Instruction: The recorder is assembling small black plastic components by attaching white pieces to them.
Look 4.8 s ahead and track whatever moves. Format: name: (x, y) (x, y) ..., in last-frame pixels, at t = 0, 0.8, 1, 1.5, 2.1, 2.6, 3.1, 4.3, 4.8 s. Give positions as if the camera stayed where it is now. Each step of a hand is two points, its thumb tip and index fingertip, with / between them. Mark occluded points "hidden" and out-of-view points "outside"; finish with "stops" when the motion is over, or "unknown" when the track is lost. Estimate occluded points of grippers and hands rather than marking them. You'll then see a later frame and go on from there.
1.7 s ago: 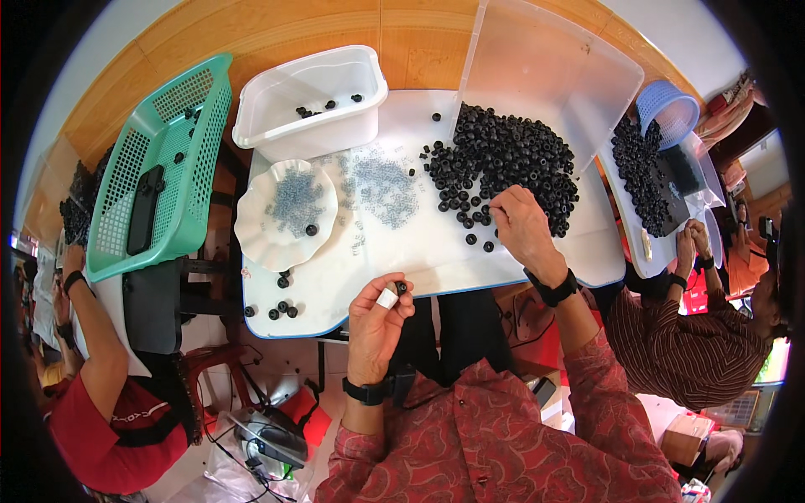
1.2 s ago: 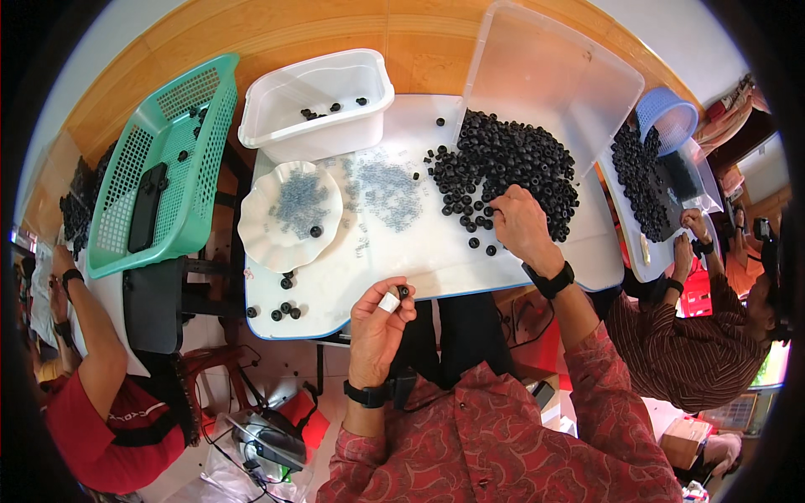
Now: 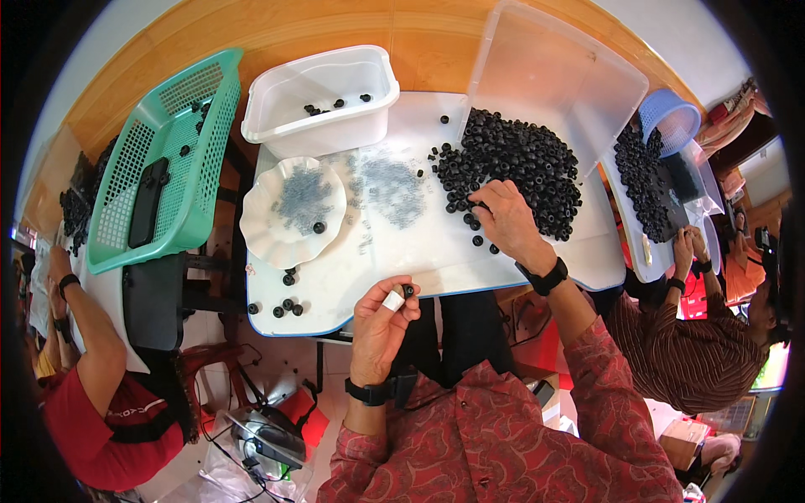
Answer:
right hand: (480, 208)/(478, 202) (472, 209)/(463, 200) (483, 209)/(480, 207) (479, 207)/(472, 199) (477, 207)/(475, 204) (478, 208)/(472, 196) (486, 215)/(475, 204) (528, 239)/(536, 237) (499, 261)/(506, 259)

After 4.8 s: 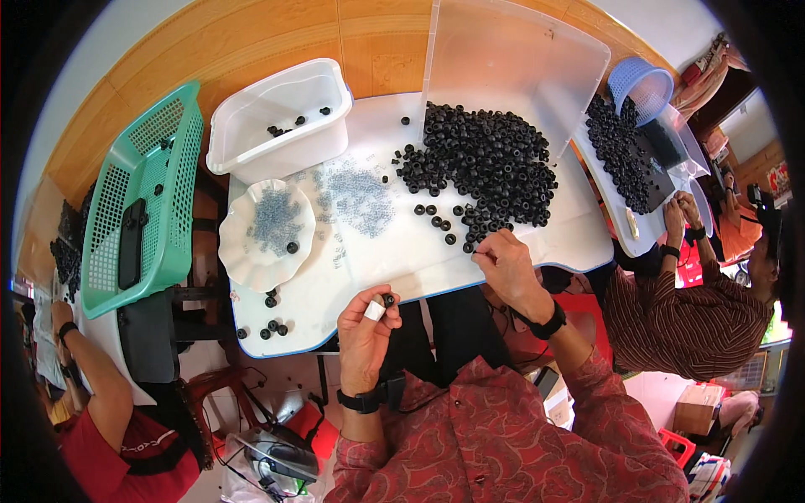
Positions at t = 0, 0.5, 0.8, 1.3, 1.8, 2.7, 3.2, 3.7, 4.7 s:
black round plastic cap: (387, 299) (387, 299) (386, 299) (387, 299) (389, 294) (440, 294) (449, 296) (454, 295) (459, 300)
small black plastic insert: hidden hidden hidden hidden (478, 218) (459, 286) (463, 294) (465, 294) (471, 300)
left hand: (381, 300)/(385, 286) (381, 301)/(386, 287) (379, 300)/(385, 286) (377, 300)/(384, 286) (381, 296)/(386, 279) (430, 298)/(439, 278) (437, 301)/(445, 279) (441, 297)/(449, 279) (451, 302)/(456, 284)
right hand: (478, 256)/(485, 253) (490, 238)/(495, 239) (494, 200)/(500, 200) (486, 191)/(493, 189) (489, 214)/(476, 212) (463, 292)/(457, 271) (466, 301)/(466, 288) (468, 301)/(468, 288) (477, 304)/(475, 293)

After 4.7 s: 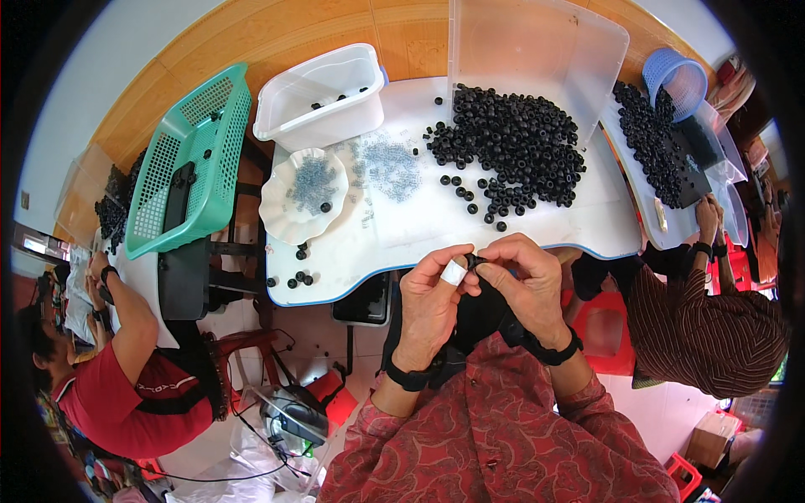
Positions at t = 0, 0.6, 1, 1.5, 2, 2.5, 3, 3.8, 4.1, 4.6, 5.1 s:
black round plastic cap: (470, 262) (468, 264) (461, 262) (461, 262) (460, 263) (456, 266) hidden hidden hidden (449, 272) (447, 274)
left hand: (463, 263)/(469, 247) (459, 264)/(467, 248) (454, 263)/(460, 248) (452, 261)/(458, 247) (449, 263)/(458, 248) (444, 262)/(453, 249) (452, 269)/(456, 256) (463, 278)/(469, 264) (460, 273)/(467, 263) (439, 269)/(453, 259) (438, 277)/(448, 268)
right hand: (487, 266)/(485, 255) (481, 271)/(479, 262) (474, 269)/(469, 262) (473, 269)/(470, 260) (470, 268)/(470, 259) (466, 271)/(470, 262) (463, 278)/(471, 270) (466, 289)/(478, 281) (466, 284)/(473, 277) (437, 289)/(450, 251) (421, 291)/(437, 258)

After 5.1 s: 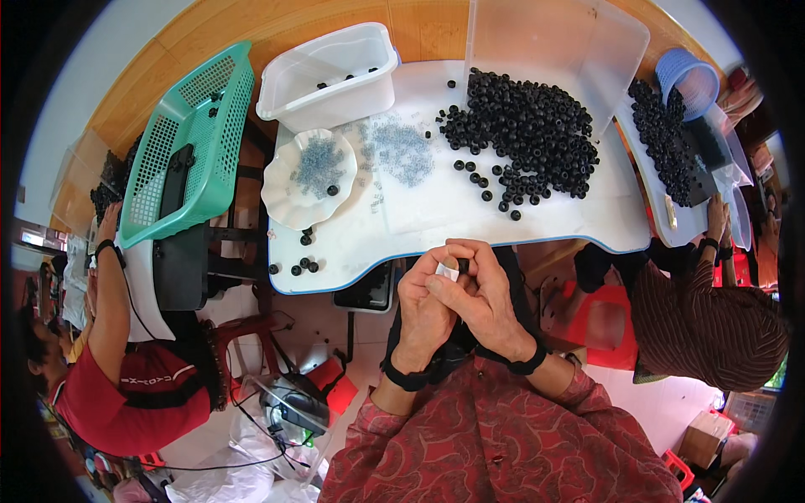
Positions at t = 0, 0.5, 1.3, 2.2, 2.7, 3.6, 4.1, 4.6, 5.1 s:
black round plastic cap: (463, 264) (460, 262) hidden (476, 259) (461, 266) (446, 267) (440, 267) (436, 264) (437, 260)
small black plastic insert: hidden hidden hidden (487, 256) (475, 263) (455, 267) (450, 269) (444, 269) (443, 265)
thin metal pick tool: hidden hidden hidden (478, 247) hidden hidden hidden (429, 321) (431, 319)
left hand: (455, 267)/(464, 257) (449, 262)/(462, 248) (449, 257)/(462, 248) (470, 273)/(473, 247) (460, 284)/(456, 255) (446, 285)/(441, 256) (438, 282)/(437, 253) (428, 273)/(430, 247) (424, 270)/(432, 247)
right hand: (436, 281)/(452, 246) (433, 275)/(450, 244) (466, 268)/(464, 261) (493, 263)/(488, 248) (479, 272)/(473, 256) (464, 273)/(452, 256) (458, 273)/(444, 260) (452, 274)/(442, 259) (451, 271)/(441, 258)

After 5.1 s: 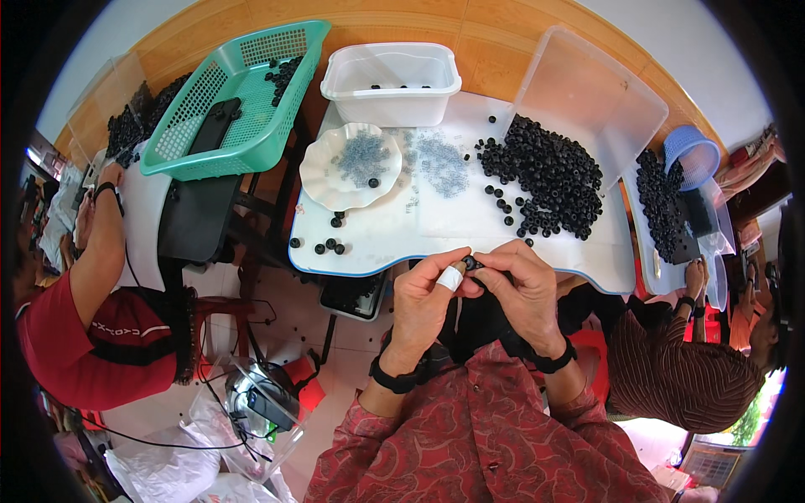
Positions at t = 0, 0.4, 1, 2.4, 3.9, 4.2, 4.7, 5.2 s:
thin metal pick tool: (458, 313) hidden hidden hidden (467, 299) (468, 298) (471, 299) (485, 294)
left hand: (456, 269)/(466, 250) (465, 267)/(468, 253) (470, 272)/(472, 261) (457, 279)/(461, 278) (384, 76)/(391, 77) (385, 70)/(386, 67) (392, 69)/(393, 71) (475, 439)/(495, 352)
right hand: (483, 272)/(478, 258) (476, 275)/(473, 261) (477, 279)/(477, 265) (447, 287)/(455, 264) (497, 305)/(493, 299) (497, 306)/(492, 302) (486, 315)/(483, 310) (479, 321)/(476, 313)

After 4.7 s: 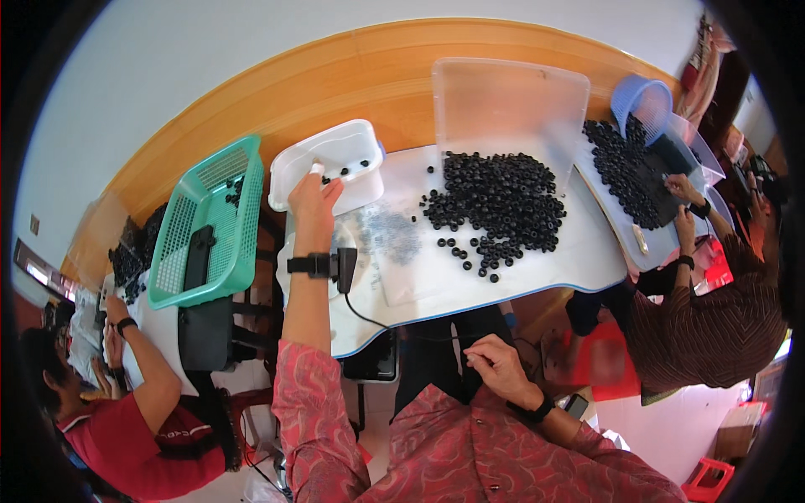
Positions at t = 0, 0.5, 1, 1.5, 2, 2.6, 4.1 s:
left hand: (318, 167)/(323, 166) (295, 468)/(298, 427) unknown
right hand: (474, 356)/(470, 352) (462, 366)/(457, 359) (652, 420)/(647, 381) (648, 431)/(639, 415) (619, 403)/(603, 389) (539, 501)/outside (525, 407)/(499, 390)

